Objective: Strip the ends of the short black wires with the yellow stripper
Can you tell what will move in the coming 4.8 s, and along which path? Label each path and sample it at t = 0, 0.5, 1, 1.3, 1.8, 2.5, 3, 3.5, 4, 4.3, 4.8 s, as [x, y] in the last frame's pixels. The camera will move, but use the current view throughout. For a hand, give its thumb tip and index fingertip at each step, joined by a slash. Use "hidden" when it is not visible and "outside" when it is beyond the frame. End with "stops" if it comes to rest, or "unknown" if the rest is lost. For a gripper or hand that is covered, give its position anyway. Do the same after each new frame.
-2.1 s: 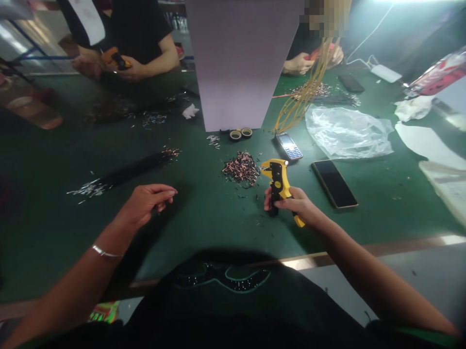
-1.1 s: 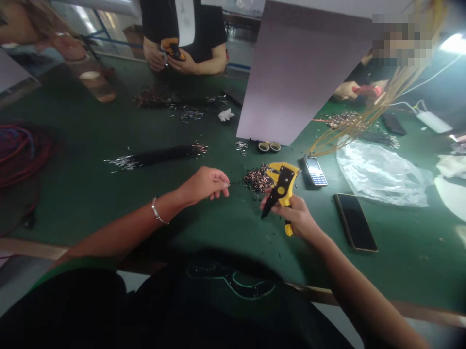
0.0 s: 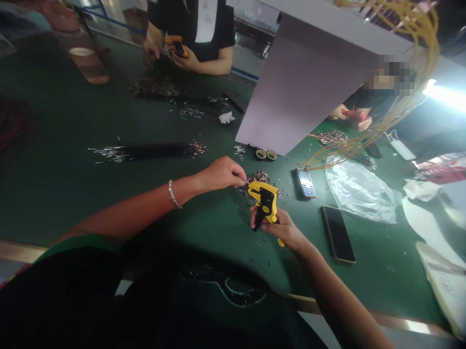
yellow and black wire stripper: [267, 209] [266, 209] [265, 209] [265, 209] [262, 208] [258, 205] [256, 202] [267, 200] [274, 199] [285, 196] [284, 201]
short black wire: [248, 182] [249, 183] [248, 183] [248, 183] [244, 181] [242, 178] [243, 176] [245, 174] [251, 178] [259, 198] [262, 207]
left hand: [243, 183]/[245, 185] [244, 183]/[247, 185] [241, 183]/[247, 186] [241, 183]/[246, 186] [238, 182]/[243, 185] [237, 179]/[239, 182] [239, 176]/[241, 178] [240, 174]/[239, 177] [244, 178]/[248, 181] [255, 196]/[257, 203] [257, 207]/[259, 217]
right hand: [259, 227]/[253, 212] [255, 224]/[251, 213] [255, 222]/[252, 215] [254, 222]/[252, 216] [251, 220]/[252, 216] [247, 216]/[252, 215] [244, 210]/[252, 211] [254, 208]/[257, 209] [258, 210]/[258, 204] [269, 206]/[267, 201] [264, 209]/[264, 206]

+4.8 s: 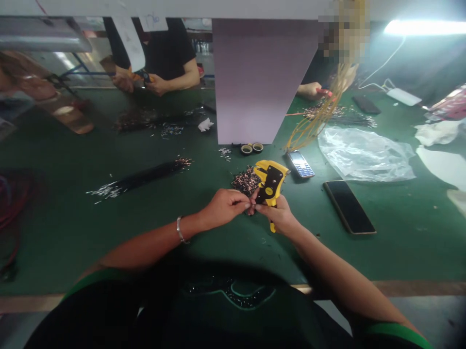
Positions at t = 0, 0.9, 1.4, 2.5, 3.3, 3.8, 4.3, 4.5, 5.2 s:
yellow and black wire stripper: [269, 191] [257, 197] [256, 195] [256, 195] [256, 197] [256, 196] [247, 203] [255, 197] [257, 197]
short black wire: [252, 203] [233, 176] [239, 184] [246, 195] [246, 198] [245, 197] [245, 196] [246, 196] [243, 193]
left hand: [247, 204]/[252, 214] [229, 177]/[231, 178] [233, 187]/[241, 188] [242, 197]/[247, 205] [244, 198]/[243, 206] [242, 197]/[242, 207] [244, 199]/[243, 207] [242, 197]/[245, 204] [236, 194]/[242, 202]
right hand: [251, 205]/[253, 201] [250, 220]/[245, 208] [248, 216]/[244, 205] [249, 210]/[249, 205] [248, 213]/[247, 208] [246, 213]/[247, 208] [250, 214]/[247, 197] [248, 213]/[248, 209] [246, 212]/[245, 203]

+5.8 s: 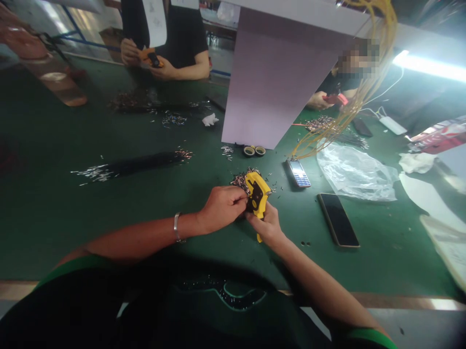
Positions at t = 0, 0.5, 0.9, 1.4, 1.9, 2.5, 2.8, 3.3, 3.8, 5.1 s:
yellow and black wire stripper: [257, 200] [256, 199] [249, 196] [251, 192] [257, 190] [255, 200] stops
short black wire: hidden hidden hidden [244, 189] [243, 180] [235, 179] stops
left hand: [242, 199]/[243, 207] [242, 198]/[239, 209] [239, 195]/[239, 205] [238, 190]/[242, 196] [235, 183]/[239, 185] [231, 179]/[233, 182] [233, 180]/[233, 184] [231, 182]/[236, 183] [235, 182]/[237, 181] [236, 186]/[236, 186]
right hand: [247, 213]/[248, 210] [245, 211]/[247, 211] [242, 208]/[245, 209] [243, 203]/[246, 205] [242, 199]/[247, 199] [247, 218]/[246, 209] [248, 220]/[246, 211] stops

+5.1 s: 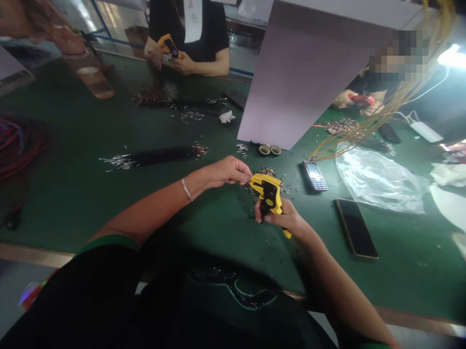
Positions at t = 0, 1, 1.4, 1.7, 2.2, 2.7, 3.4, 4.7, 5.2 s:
yellow and black wire stripper: [270, 201] [266, 202] [265, 203] [264, 204] [263, 204] [264, 201] [264, 198] [239, 221] [239, 226]
short black wire: [252, 177] [250, 178] [249, 179] [248, 180] [247, 176] [249, 172] [250, 171] [247, 159] [253, 172]
left hand: [252, 182]/[252, 182] [245, 182]/[249, 181] [244, 184]/[249, 182] [244, 183]/[250, 183] [242, 176]/[247, 178] [244, 172]/[247, 173] [246, 170]/[249, 171] [242, 158]/[245, 162] [249, 170]/[250, 177]
right hand: [263, 220]/[258, 209] [257, 218]/[256, 211] [255, 220]/[255, 214] [256, 221]/[257, 216] [256, 220]/[257, 216] [258, 218]/[258, 213] [258, 216]/[259, 208] [249, 230]/[246, 220] [249, 221]/[248, 215]

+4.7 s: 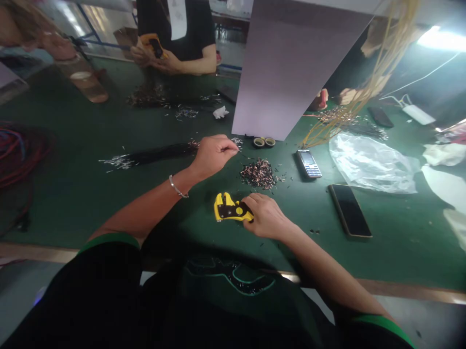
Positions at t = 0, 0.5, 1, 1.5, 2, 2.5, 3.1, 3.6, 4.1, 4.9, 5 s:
yellow and black wire stripper: [237, 210] [237, 215] [239, 215] [239, 215] [239, 215] [239, 215] [239, 215] [239, 215] [250, 212] [278, 204] [280, 201]
short black wire: [240, 150] [247, 162] [258, 181] [259, 186] [253, 171] [300, 71] [348, 76] [229, 150] [209, 164] [212, 170] [209, 170]
left hand: [236, 150]/[239, 154] [243, 160]/[244, 167] [252, 178]/[253, 183] [250, 186]/[251, 190] [248, 172]/[248, 178] [289, 80]/[294, 91] [331, 81]/[333, 102] [222, 149]/[222, 152] [203, 165]/[204, 166] [209, 173]/[209, 174] [205, 173]/[205, 174]
right hand: [247, 219]/[244, 210] [246, 210]/[246, 205] [264, 190]/[259, 191] [263, 191]/[257, 191] [274, 180]/[269, 171] [245, 180]/[239, 178] [201, 280]/[185, 265] [271, 232]/[263, 210] [269, 229]/[260, 204] [293, 221]/[288, 200] [294, 218]/[290, 198]

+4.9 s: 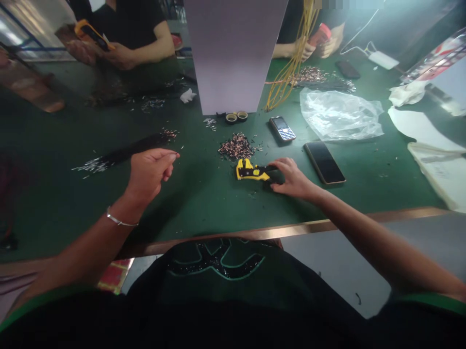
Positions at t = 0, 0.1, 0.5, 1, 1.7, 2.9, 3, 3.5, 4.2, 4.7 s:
yellow and black wire stripper: [256, 173] [257, 170] [245, 217] [247, 179] [256, 151] [246, 154] [246, 155] [247, 154] [246, 156] [245, 158]
short black wire: [181, 151] [178, 152] [177, 155] [205, 226] [226, 152] [228, 137] [228, 139] [227, 140] hidden hidden
left hand: [178, 155]/[179, 157] [174, 156]/[176, 157] [173, 160]/[175, 161] [201, 224]/[199, 232] [221, 154]/[224, 158] [224, 139]/[227, 140] [224, 140]/[228, 142] [223, 140]/[227, 144] [230, 156]/[233, 165] [234, 159]/[232, 168]
right hand: [273, 185]/[266, 167] [273, 182]/[267, 165] [270, 226]/[256, 205] [264, 189]/[257, 173] [268, 176]/[255, 162] [246, 180]/[234, 164] [245, 181]/[233, 165] [247, 179]/[235, 163] [241, 176]/[239, 170] [241, 175]/[241, 173]

